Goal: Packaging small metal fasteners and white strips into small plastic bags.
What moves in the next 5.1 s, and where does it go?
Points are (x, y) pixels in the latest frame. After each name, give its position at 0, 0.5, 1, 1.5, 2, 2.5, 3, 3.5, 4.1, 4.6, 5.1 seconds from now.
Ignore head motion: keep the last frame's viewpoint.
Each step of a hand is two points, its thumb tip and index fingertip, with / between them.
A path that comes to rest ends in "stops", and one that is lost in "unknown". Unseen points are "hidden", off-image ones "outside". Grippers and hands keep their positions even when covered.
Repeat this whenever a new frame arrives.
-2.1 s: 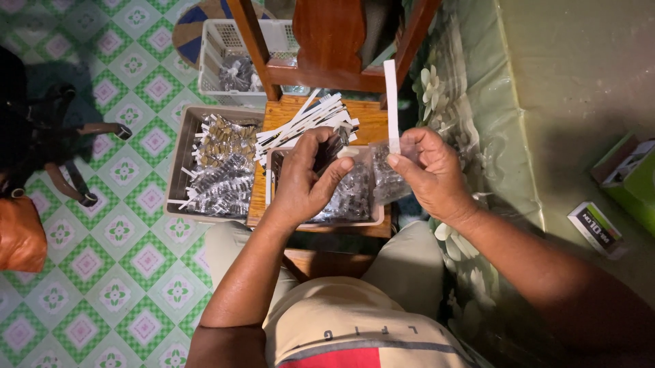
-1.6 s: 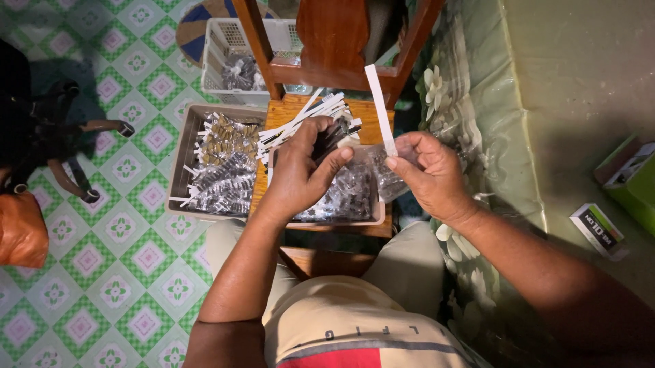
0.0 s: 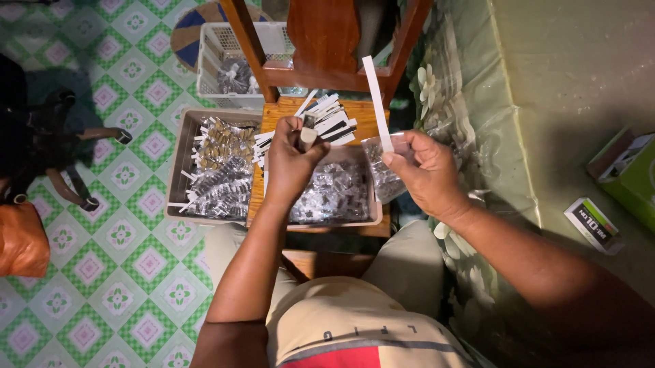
small metal stapler: (307, 133) (317, 138) (342, 148) (348, 154) (360, 159) (360, 159) (360, 159) (356, 150) (328, 189) (337, 186) (328, 173)
white strip with attached plastic bags: (386, 141) (385, 144) (379, 148) (371, 155) (367, 158) (367, 159) (366, 159) (367, 146) (390, 133) (392, 132) (400, 122)
left hand: (327, 146)/(305, 129) (338, 149)/(319, 131) (355, 170)/(349, 128) (360, 171)/(354, 133) (375, 176)/(358, 152) (370, 173)/(365, 152) (372, 172)/(365, 157) (373, 170)/(361, 144) (330, 198)/(330, 182) (341, 198)/(336, 184) (333, 185)/(328, 165)
right hand: (383, 154)/(386, 141) (382, 158)/(389, 139) (379, 159)/(384, 143) (378, 171)/(390, 141) (379, 174)/(388, 144) (379, 173)/(380, 140) (380, 172)/(380, 144) (380, 169)/(384, 132) (390, 145)/(393, 131) (393, 141)/(397, 134) (403, 131)/(400, 131)

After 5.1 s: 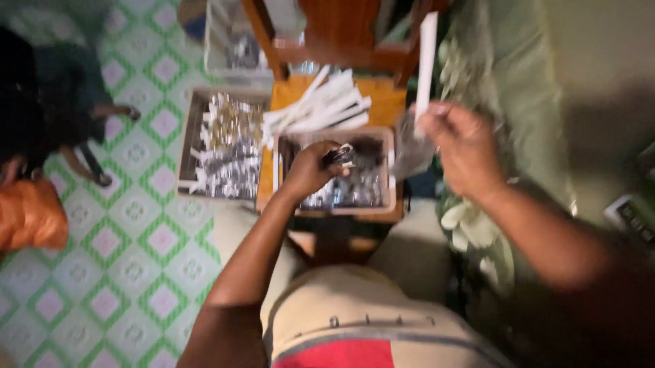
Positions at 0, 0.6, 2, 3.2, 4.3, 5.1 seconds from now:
small metal stapler: (341, 157) (320, 191) (315, 196) (315, 196) (315, 196) hidden
white strip with attached plastic bags: (422, 104) (434, 103) (427, 106) (418, 109) (419, 111) (398, 108)
small clear bag of fasteners: hidden hidden (337, 146) (346, 160) (329, 148) (400, 149)
left hand: (346, 170)/(340, 148) (326, 191)/(319, 188) (333, 145)/(327, 147) (342, 159)/(340, 155) (324, 137)/(325, 136) (400, 131)/(395, 126)
right hand: (425, 114)/(421, 114) (441, 101)/(438, 94) (430, 108)/(430, 99) (420, 115)/(419, 107) (418, 114)/(417, 106) (404, 128)/(399, 119)

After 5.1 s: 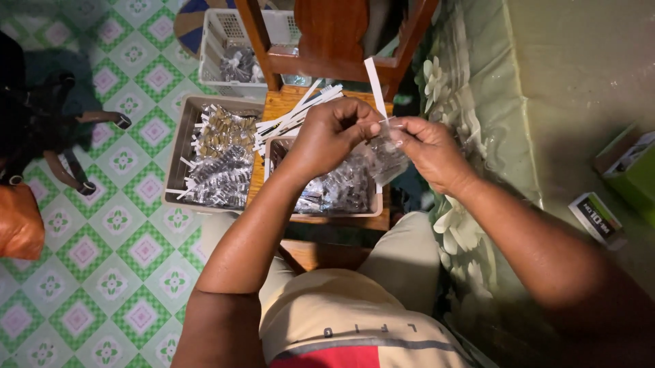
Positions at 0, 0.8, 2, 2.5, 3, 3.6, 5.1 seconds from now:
small metal stapler: hidden hidden hidden hidden hidden (315, 196) (365, 145)
white strip with attached plastic bags: (383, 114) (375, 114) (385, 122) (386, 122) (388, 122) (394, 133) (372, 150)
small clear bag of fasteners: (385, 151) (384, 149) (388, 158) (387, 158) (386, 157) (391, 161) (394, 170)
left hand: (385, 133)/(380, 128) (378, 126)/(372, 127) (387, 132)/(379, 134) (390, 131)/(381, 134) (389, 127)/(373, 137) (311, 202)/(310, 197) (375, 161)/(351, 142)
right hand: (388, 133)/(384, 125) (390, 142)/(381, 129) (389, 142)/(388, 132) (389, 142)/(390, 134) (393, 142)/(396, 139) (395, 142)/(396, 134) (386, 155)/(382, 150)

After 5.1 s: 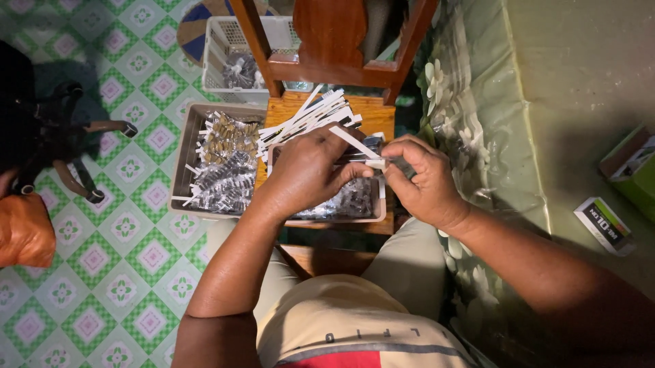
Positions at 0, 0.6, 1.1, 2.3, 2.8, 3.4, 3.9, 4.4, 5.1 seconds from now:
small metal stapler: (362, 156) (370, 152) (370, 147) (346, 140) (327, 188) (343, 145) (353, 150) (359, 156) (364, 157)
white strip with attached plastic bags: (372, 156) (376, 150) (374, 146) (380, 141) (387, 140) (383, 144) (376, 150) (369, 153) (373, 155)
small clear bag of fasteners: (395, 176) (389, 181) (387, 180) (386, 172) (388, 170) (386, 171) (383, 178) (383, 181) (388, 185)
left hand: (375, 168)/(352, 149) (380, 167)/(358, 150) (379, 162)/(360, 148) (362, 157)/(355, 136) (329, 201)/(326, 187) (351, 166)/(347, 134) (363, 167)/(354, 136) (370, 169)/(357, 148) (372, 169)/(360, 152)
right hand: (387, 161)/(383, 156) (392, 158)/(391, 151) (391, 163)/(403, 127) (385, 158)/(390, 119) (388, 155)/(389, 134) (384, 155)/(385, 140) (377, 164)/(380, 138) (381, 168)/(382, 141) (381, 169)/(386, 143)

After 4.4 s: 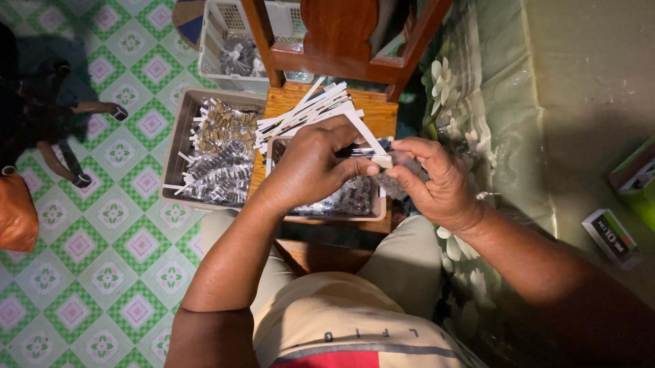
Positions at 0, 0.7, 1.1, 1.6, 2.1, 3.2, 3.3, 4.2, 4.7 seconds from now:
small metal stapler: (368, 154) (373, 155) (374, 154) (348, 144) (330, 175) (302, 202) stops
white strip with attached plastic bags: (380, 151) (383, 153) (387, 148) (395, 143) (401, 138) (425, 123) (426, 120) (417, 119) (420, 118)
small clear bag of fasteners: (392, 181) (397, 185) (401, 184) (398, 171) (399, 166) (410, 150) (412, 151) (407, 147) (409, 142)
left hand: (383, 170)/(370, 146) (384, 169)/(372, 151) (387, 165)/(376, 152) (357, 164)/(349, 142) (336, 189)/(327, 172) (349, 191)/(345, 183) (360, 197)/(356, 179) (354, 171)/(355, 164) (325, 162)/(333, 153)
right hand: (391, 167)/(393, 140) (390, 168)/(397, 142) (389, 165)/(393, 145) (393, 161)/(397, 124) (400, 155)/(405, 133) (424, 136)/(428, 132) (423, 131)/(428, 128) (416, 126)/(419, 123) (417, 126)/(423, 123)

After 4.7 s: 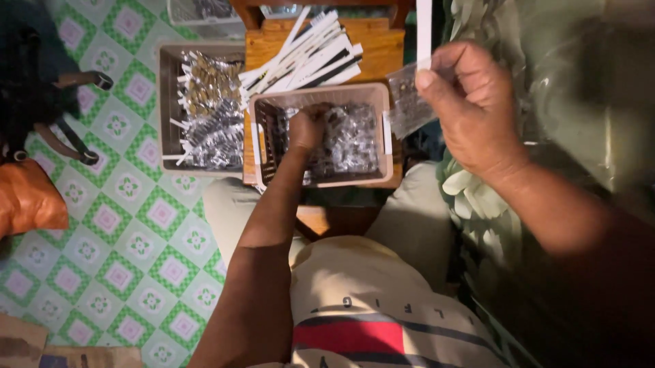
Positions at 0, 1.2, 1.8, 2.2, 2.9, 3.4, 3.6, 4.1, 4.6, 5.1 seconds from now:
white strip with attached plastic bags: (424, 61) (424, 69) (427, 60) (430, 54) (432, 58) (420, 59) (407, 69) (396, 75) (393, 79) (397, 83)
small clear bag of fasteners: (410, 98) (408, 104) (408, 100) (408, 98) (412, 96) (407, 105) (402, 126) hidden hidden hidden
small clear bag of fasteners: hidden hidden hidden hidden (330, 119) (334, 126) (348, 137) (372, 154) (372, 169) (361, 163)
left hand: (321, 118)/(329, 105) (332, 148)/(327, 148) (357, 147)/(349, 136) (349, 138)/(345, 126) (333, 112)/(329, 102) (334, 112)/(318, 85) (351, 134)/(334, 76) (364, 134)/(397, 79) (365, 144)/(382, 76) (359, 142)/(349, 105)

